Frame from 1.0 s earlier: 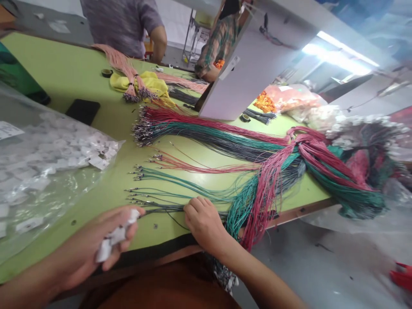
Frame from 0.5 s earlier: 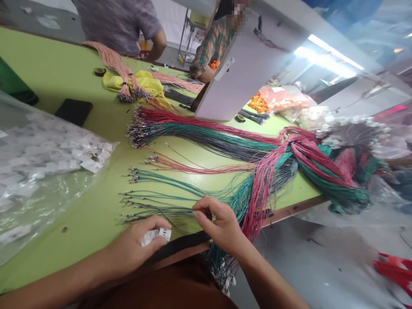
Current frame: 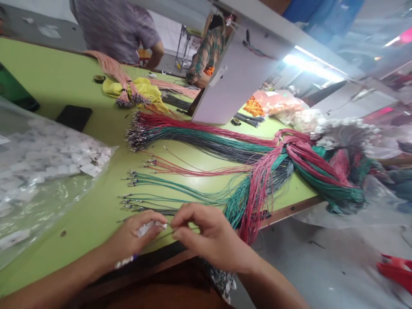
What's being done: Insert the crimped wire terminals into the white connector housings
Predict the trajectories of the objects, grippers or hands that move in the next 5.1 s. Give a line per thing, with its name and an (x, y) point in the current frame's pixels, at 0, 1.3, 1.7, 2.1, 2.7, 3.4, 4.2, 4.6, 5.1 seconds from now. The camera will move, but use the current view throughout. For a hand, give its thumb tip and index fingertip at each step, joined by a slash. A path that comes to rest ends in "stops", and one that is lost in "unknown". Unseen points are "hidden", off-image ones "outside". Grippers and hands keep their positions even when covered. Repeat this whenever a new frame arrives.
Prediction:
handful of white connector housings: (143, 231) (137, 223) (138, 226) (138, 226) (138, 227) (137, 223) stops
white connector housing: (162, 225) (154, 219) (155, 224) (155, 224) (155, 223) (154, 218) stops
black crimped wire: (175, 227) (169, 222) (170, 228) (169, 228) (175, 228) (173, 227) (171, 227) (174, 224) (179, 219)
green crimped wire: hidden hidden hidden hidden (188, 199) (173, 211) (169, 221) (166, 222) (177, 231)
left hand: (163, 227)/(165, 225) (159, 217)/(157, 214) (160, 220)/(158, 220) (160, 221)/(158, 220) (159, 222)/(159, 221) (158, 216)/(158, 215) stops
right hand: (176, 230)/(175, 230) (169, 220)/(163, 226) (168, 225)/(163, 231) (165, 225)/(161, 231) (193, 197)/(189, 201) (175, 211)/(174, 216) (172, 216)/(169, 225) (166, 220)/(163, 228) (204, 169)/(203, 175)

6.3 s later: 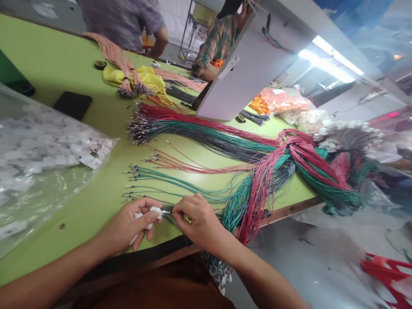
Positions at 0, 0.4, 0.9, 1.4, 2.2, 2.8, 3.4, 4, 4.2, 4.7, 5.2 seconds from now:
handful of white connector housings: (138, 216) (141, 218) (141, 218) (141, 229) (144, 228) (142, 223) (141, 220) (141, 221) (142, 220) (143, 221) (144, 218)
white connector housing: hidden hidden hidden (152, 223) (159, 221) (159, 219) (158, 218) (157, 219) (158, 218) stops
black crimped wire: hidden hidden hidden (178, 226) (178, 216) (178, 217) (173, 219) (169, 223) (178, 226) (180, 227) (180, 223)
green crimped wire: hidden hidden hidden hidden hidden hidden hidden hidden hidden (182, 194) (178, 203)
left hand: (161, 210)/(160, 209) (161, 212)/(160, 211) (162, 213)/(160, 216) (157, 229)/(163, 221) (162, 228)/(167, 215) (162, 220)/(167, 213) (162, 215)/(158, 215) (162, 219)/(158, 219) (163, 217)/(159, 218) (164, 218)/(164, 207) (165, 213)/(155, 187)
right hand: (177, 210)/(175, 219) (171, 210)/(172, 218) (164, 214)/(165, 221) (198, 235)/(197, 245) (178, 216)/(176, 223) (183, 214)/(179, 221) (178, 216)/(173, 224) (169, 222)/(165, 228) (182, 203)/(179, 208) (184, 192)/(185, 199) (183, 202)/(179, 206)

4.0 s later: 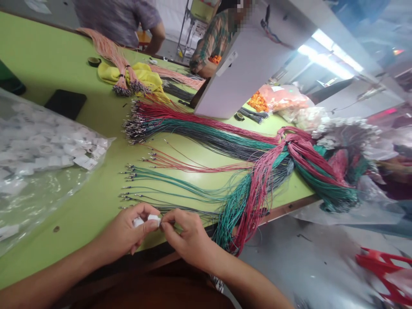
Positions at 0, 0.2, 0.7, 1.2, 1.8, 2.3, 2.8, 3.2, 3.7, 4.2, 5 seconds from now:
black crimped wire: (167, 223) (176, 227) (177, 227) (178, 224) (174, 225) (170, 224) (175, 226) (179, 228) (179, 227) (177, 227) (170, 224)
green crimped wire: hidden hidden (180, 193) (175, 203) (173, 211) (170, 217) (165, 220) (176, 235) (176, 233) (177, 233) (170, 227)
red crimped wire: hidden hidden hidden hidden hidden hidden hidden (206, 169) (219, 168) (174, 209) (168, 217)
left hand: (159, 219)/(155, 219) (160, 218)/(156, 218) (161, 219)/(161, 207) (162, 214)/(152, 186) (158, 214)/(154, 213) (160, 212)/(154, 214) stops
right hand: (166, 223)/(163, 229) (179, 203)/(176, 208) (182, 192)/(183, 198) (180, 202)/(176, 207) (178, 210)/(175, 216) (177, 213)/(174, 222) (167, 218)/(166, 226) (213, 166)/(210, 170) (232, 161)/(230, 164) (176, 208)/(174, 213) (172, 213)/(172, 222)

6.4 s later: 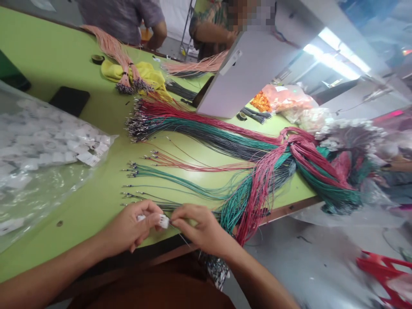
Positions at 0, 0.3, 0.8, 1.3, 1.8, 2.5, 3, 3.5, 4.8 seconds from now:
white connector housing: hidden (145, 222) (154, 230) (151, 230) (156, 217) (154, 209) stops
black crimped wire: hidden hidden (192, 216) (194, 209) (173, 215) (171, 212) (166, 214) (164, 211) (174, 221)
left hand: (162, 213)/(159, 216) (162, 227)/(155, 223) (164, 238)/(158, 239) (161, 230)/(155, 238) (161, 218)/(164, 217) (158, 205)/(160, 207) (160, 209)/(161, 210) (158, 206)/(159, 207) (159, 204)/(159, 204)
right hand: (180, 220)/(178, 228) (192, 227)/(190, 236) (198, 216)/(200, 225) (204, 204)/(203, 211) (171, 218)/(172, 221) (175, 209)/(171, 215) (164, 215)/(162, 221) (162, 213)/(159, 219) (178, 203)/(175, 206)

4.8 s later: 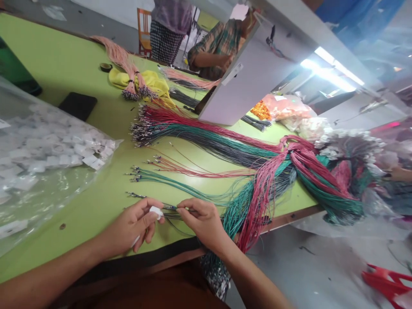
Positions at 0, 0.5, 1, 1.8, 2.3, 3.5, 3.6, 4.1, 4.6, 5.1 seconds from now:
white connector housing: (156, 212) (157, 213) (156, 215) (160, 217) (159, 216) (171, 229) (172, 228) outside hidden hidden
white connector housing: (135, 241) (136, 241) hidden hidden hidden hidden hidden (144, 261) (166, 237) (167, 236)
green crimped wire: (179, 209) (172, 217) (166, 217) (181, 231) (179, 230) hidden hidden hidden hidden hidden
red crimped wire: hidden hidden hidden (193, 191) (181, 210) (183, 229) (184, 230) outside hidden hidden
black crimped wire: hidden hidden hidden hidden hidden hidden hidden hidden (201, 217) (192, 217)
left hand: (161, 209)/(160, 209) (161, 210)/(160, 211) (161, 213)/(159, 214) (163, 216)/(165, 214) (163, 214)/(163, 211) (175, 225)/(175, 222) (175, 224)/(175, 222) (162, 217)/(166, 219) (172, 235)/(172, 232) (172, 235)/(171, 229)
right hand: (180, 209)/(176, 212) (177, 215)/(172, 223) (166, 216)/(162, 228) (199, 190)/(197, 194) (185, 209)/(181, 214) (186, 226)/(184, 235) (187, 226)/(184, 233) (249, 289)/(238, 306) (210, 216)/(206, 223) (194, 220)/(194, 221)

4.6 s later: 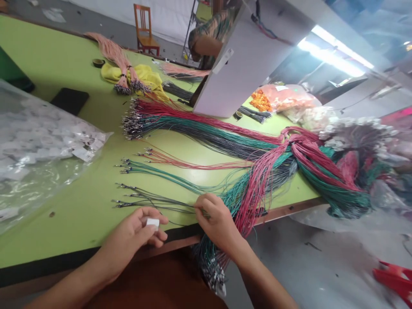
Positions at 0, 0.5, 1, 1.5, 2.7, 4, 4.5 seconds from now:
white connector housing: (153, 224) (154, 224) (151, 224) (150, 214) stops
black crimped wire: (191, 206) (182, 206) (185, 207) (171, 208) (163, 218) (170, 221) (171, 222)
left hand: (159, 221)/(160, 219) (159, 222)/(160, 217) (154, 223)/(157, 219) (150, 210)/(155, 208) (156, 212)/(157, 214) stops
right hand: (199, 205)/(195, 211) (183, 209)/(183, 210) (193, 205)/(191, 211) (173, 209)/(169, 213) (164, 218)/(162, 225) (173, 204)/(171, 209) (176, 209)/(175, 217)

